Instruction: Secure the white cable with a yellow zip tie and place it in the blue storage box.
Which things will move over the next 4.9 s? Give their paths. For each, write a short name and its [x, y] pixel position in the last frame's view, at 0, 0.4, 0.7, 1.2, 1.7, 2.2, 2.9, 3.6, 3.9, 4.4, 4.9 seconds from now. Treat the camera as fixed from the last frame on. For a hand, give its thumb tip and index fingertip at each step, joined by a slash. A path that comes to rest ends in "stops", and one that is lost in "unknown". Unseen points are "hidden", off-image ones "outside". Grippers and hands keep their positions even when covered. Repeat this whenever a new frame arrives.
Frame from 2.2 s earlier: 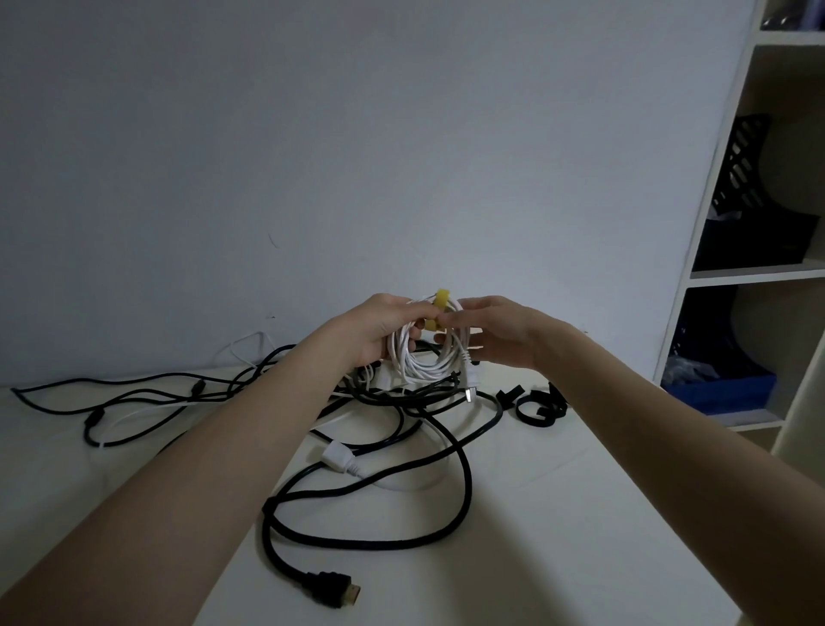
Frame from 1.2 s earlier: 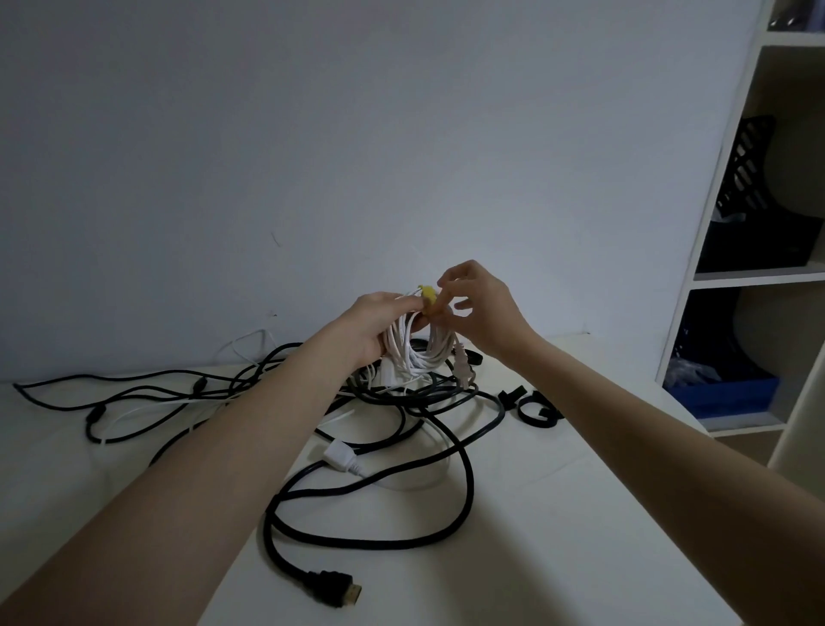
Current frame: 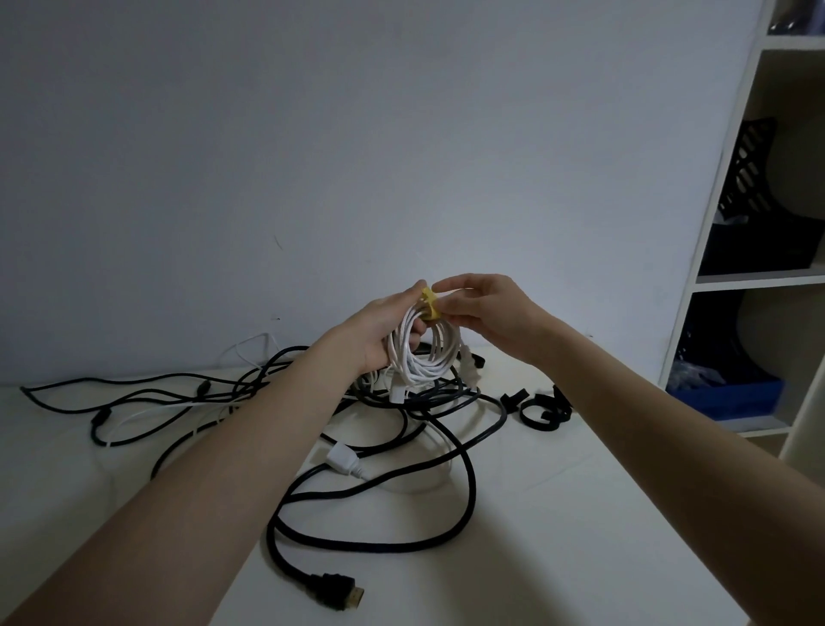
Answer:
coiled white cable: [423, 346] [422, 352] [421, 355] [420, 361] [421, 364] [424, 367] [425, 370] [421, 369] [423, 367] [424, 368] [415, 373]
yellow cable tie: [428, 303] [431, 317] [432, 312] [433, 313] [436, 314] [438, 319] [444, 320] [440, 324] [446, 322] [447, 328] [435, 328]
left hand: [430, 284]/[428, 311] [426, 295]/[433, 312] [425, 309]/[428, 319] [433, 291]/[436, 313] [439, 291]/[442, 319] [435, 293]/[441, 328] [438, 302]/[445, 304] [441, 303]/[439, 315] [441, 302]/[443, 314] [447, 306]/[447, 320] [439, 314]/[435, 323]
right hand: [437, 306]/[430, 292] [435, 321]/[431, 309] [440, 303]/[430, 294] [438, 312]/[429, 293] [438, 318]/[427, 301] [441, 316]/[433, 306] [450, 312]/[442, 306] [442, 314]/[444, 304] [446, 319]/[450, 316] [445, 321]/[445, 317] [448, 301]/[439, 312]

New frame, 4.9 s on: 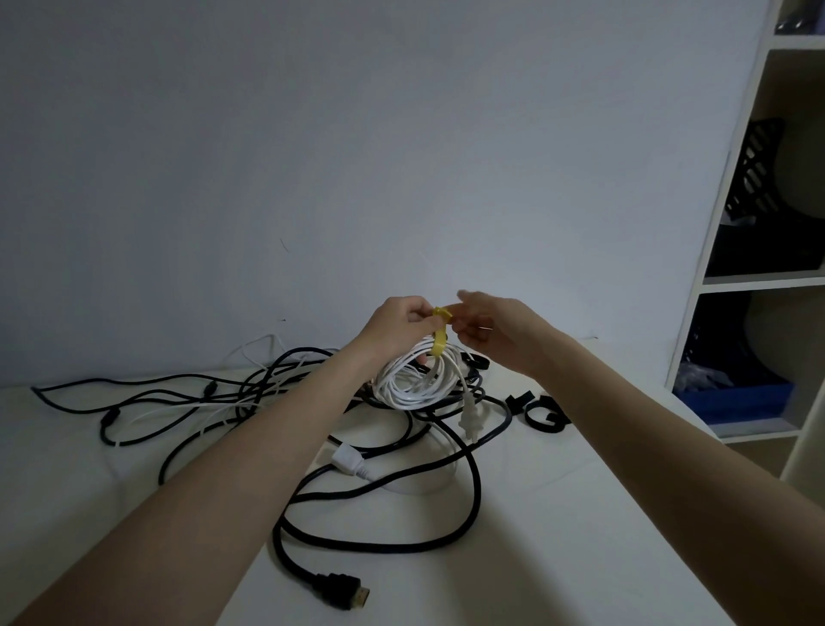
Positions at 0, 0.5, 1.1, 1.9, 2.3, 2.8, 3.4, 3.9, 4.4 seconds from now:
coiled white cable: [420, 374] [426, 374] [426, 335] [410, 344] [411, 337] [416, 345] [423, 352] [413, 355] [398, 362]
yellow cable tie: [440, 329] [448, 321] [427, 296] [420, 306] [418, 307] [419, 315] [417, 319] hidden hidden
left hand: [444, 316]/[440, 325] [439, 314]/[440, 334] [429, 303]/[431, 312] [417, 308]/[417, 312] [420, 316]/[424, 302] [418, 321]/[421, 319] [414, 312]/[404, 321] [411, 312]/[395, 303] [389, 327]/[387, 290]
right hand: [453, 302]/[444, 314] [460, 303]/[458, 304] [438, 282]/[436, 284] [423, 312]/[428, 320] [432, 292]/[431, 284] [426, 308]/[420, 307] [423, 312]/[421, 314] [405, 313]/[406, 325] [388, 329]/[395, 304]

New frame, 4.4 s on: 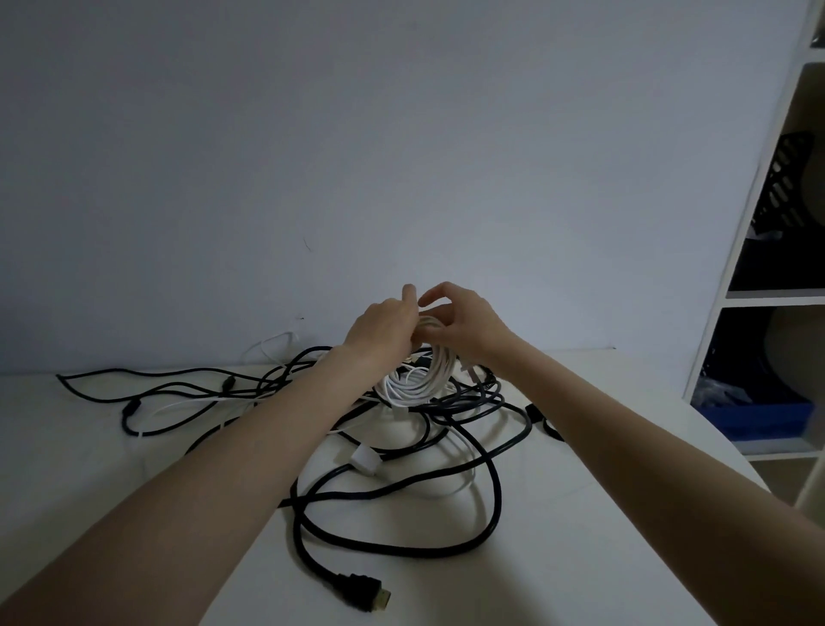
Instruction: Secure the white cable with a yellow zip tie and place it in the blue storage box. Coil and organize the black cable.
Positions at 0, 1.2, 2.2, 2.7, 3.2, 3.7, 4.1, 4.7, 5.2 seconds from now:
coiled white cable: [420, 365] [418, 357] [386, 349] [38, 324] outside outside hidden hidden hidden
yellow cable tie: hidden [438, 302] [399, 325] [10, 284] outside outside hidden hidden hidden
left hand: [412, 330]/[411, 293] [437, 321]/[430, 321] [391, 325]/[388, 328] [12, 304]/[16, 314] outside outside outside [384, 414]/[390, 416] [362, 444]/[364, 429]
right hand: [412, 332]/[420, 307] [432, 295]/[415, 310] [385, 307]/[380, 327] [44, 299]/[56, 290] outside outside outside [401, 408]/[410, 417] [392, 460]/[412, 444]

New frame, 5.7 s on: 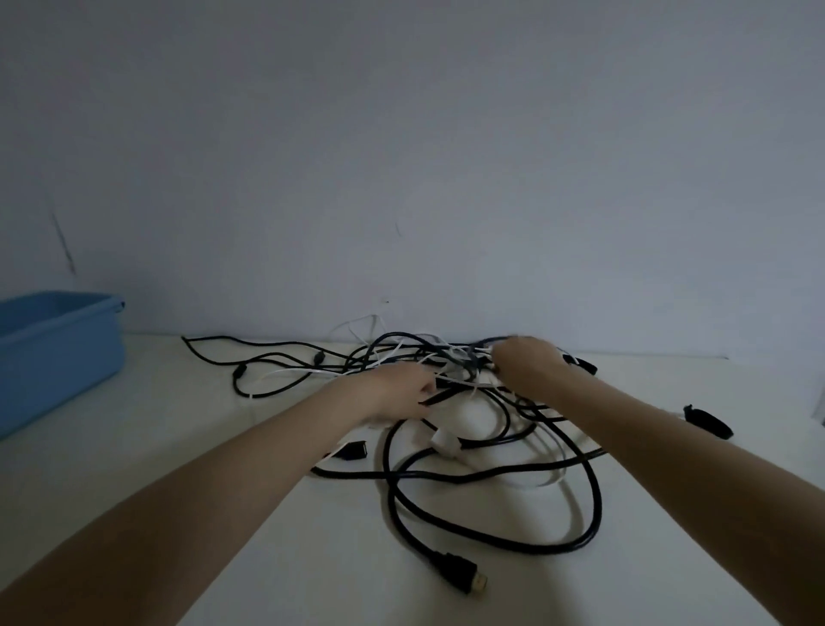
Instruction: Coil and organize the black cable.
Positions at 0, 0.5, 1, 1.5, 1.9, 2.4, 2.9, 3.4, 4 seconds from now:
thick black HDMI cable: [477, 377] [442, 213] [456, 225] [512, 319] [453, 370] [426, 259] [402, 243] [410, 316] [443, 275]
left hand: [429, 406]/[432, 386] [409, 237]/[400, 231] [454, 220]/[453, 231] [454, 440]/[409, 437] [402, 383]/[399, 382] [420, 236]/[412, 256] [440, 132]/[449, 133] [442, 275]/[462, 335] [489, 176]/[553, 192]
right hand: [508, 360]/[500, 356] [464, 129]/[465, 130] [446, 211]/[450, 216] [526, 295]/[520, 284] [400, 347]/[382, 289] [432, 235]/[428, 252] [402, 339]/[427, 354] [419, 293]/[465, 273] [453, 247]/[449, 259]

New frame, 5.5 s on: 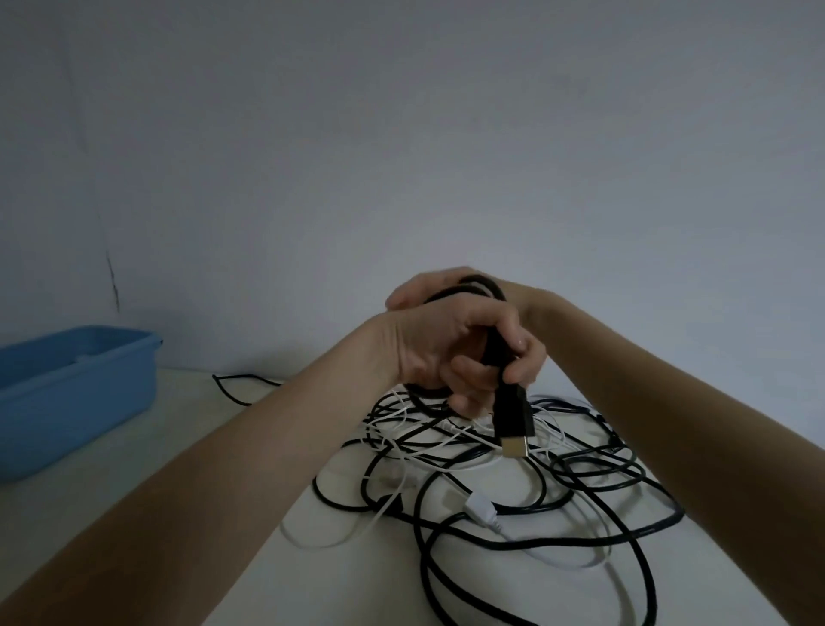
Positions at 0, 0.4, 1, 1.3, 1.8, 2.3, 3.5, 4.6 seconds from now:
thick black HDMI cable: [480, 336] [470, 303] [465, 262] [470, 284] [468, 300] [442, 290] [453, 287] [451, 295]
left hand: [539, 358]/[529, 390] [478, 295]/[472, 302] [460, 270]/[460, 267] [448, 284]/[451, 281] [461, 218]/[450, 276] [407, 241]/[397, 270] [436, 225]/[432, 257] [408, 309]/[425, 326]

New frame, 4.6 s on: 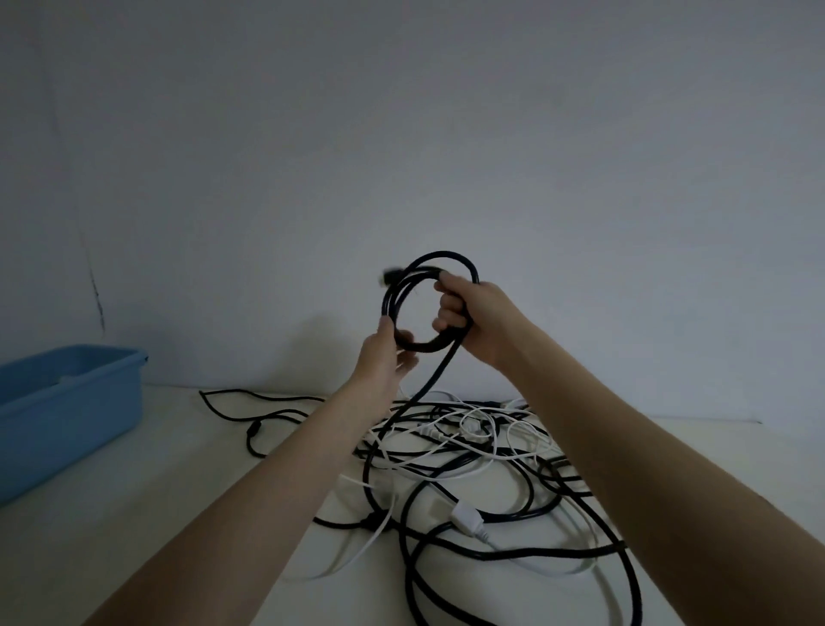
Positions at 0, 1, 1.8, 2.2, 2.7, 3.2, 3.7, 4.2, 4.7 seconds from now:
thick black HDMI cable: [429, 303] [442, 328] [434, 312] [425, 281] [442, 270] [440, 297] [438, 288] [414, 293] [402, 295]
left hand: [388, 319]/[404, 336] [435, 278]/[439, 292] [427, 280]/[416, 291] [399, 245]/[403, 263] [415, 252]/[416, 269] [433, 267]/[434, 270] [437, 267]/[426, 269] [390, 222]/[370, 273] [359, 247]/[365, 289]
right hand: [437, 278]/[439, 289] [435, 280]/[438, 305] [462, 267]/[442, 290] [441, 264]/[446, 282] [457, 262]/[469, 276] [439, 276]/[457, 278] [458, 226]/[491, 278] [419, 264]/[433, 296] [534, 275]/[412, 282]

